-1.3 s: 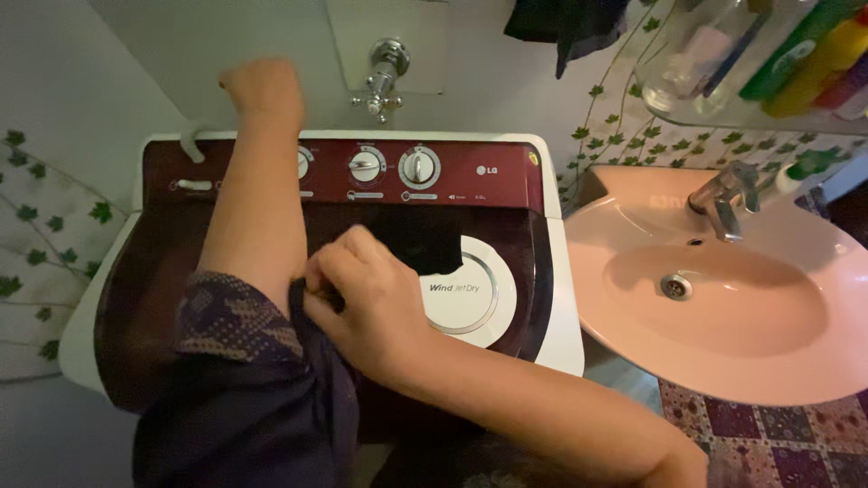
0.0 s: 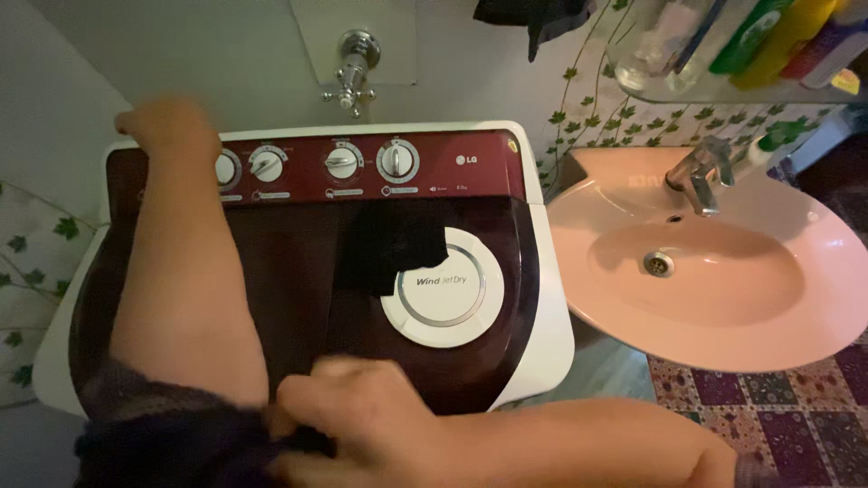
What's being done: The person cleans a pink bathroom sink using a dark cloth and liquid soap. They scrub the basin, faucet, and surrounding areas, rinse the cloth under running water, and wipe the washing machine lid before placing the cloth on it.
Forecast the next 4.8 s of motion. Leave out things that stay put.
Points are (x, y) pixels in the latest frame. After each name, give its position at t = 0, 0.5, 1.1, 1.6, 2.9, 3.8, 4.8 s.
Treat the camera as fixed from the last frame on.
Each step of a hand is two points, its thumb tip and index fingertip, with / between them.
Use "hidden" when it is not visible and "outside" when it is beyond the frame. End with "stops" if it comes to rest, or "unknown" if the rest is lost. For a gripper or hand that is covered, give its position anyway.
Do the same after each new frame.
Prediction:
black cloth: (388, 245) (388, 245) (463, 267) (410, 215) (417, 222) (394, 285) (377, 218)
left hand: (200, 136)/(178, 121) (153, 141)/(174, 151) (363, 340)/(343, 312) (325, 334)/(328, 312) (368, 328)/(351, 298) (459, 296)/(431, 254) (390, 247)/(387, 221)
right hand: (291, 481)/(299, 440) (359, 320)/(348, 290) (444, 306)/(434, 257) (389, 253)/(393, 211) (421, 250)/(415, 214) (470, 285)/(476, 252) (464, 292)/(472, 254)

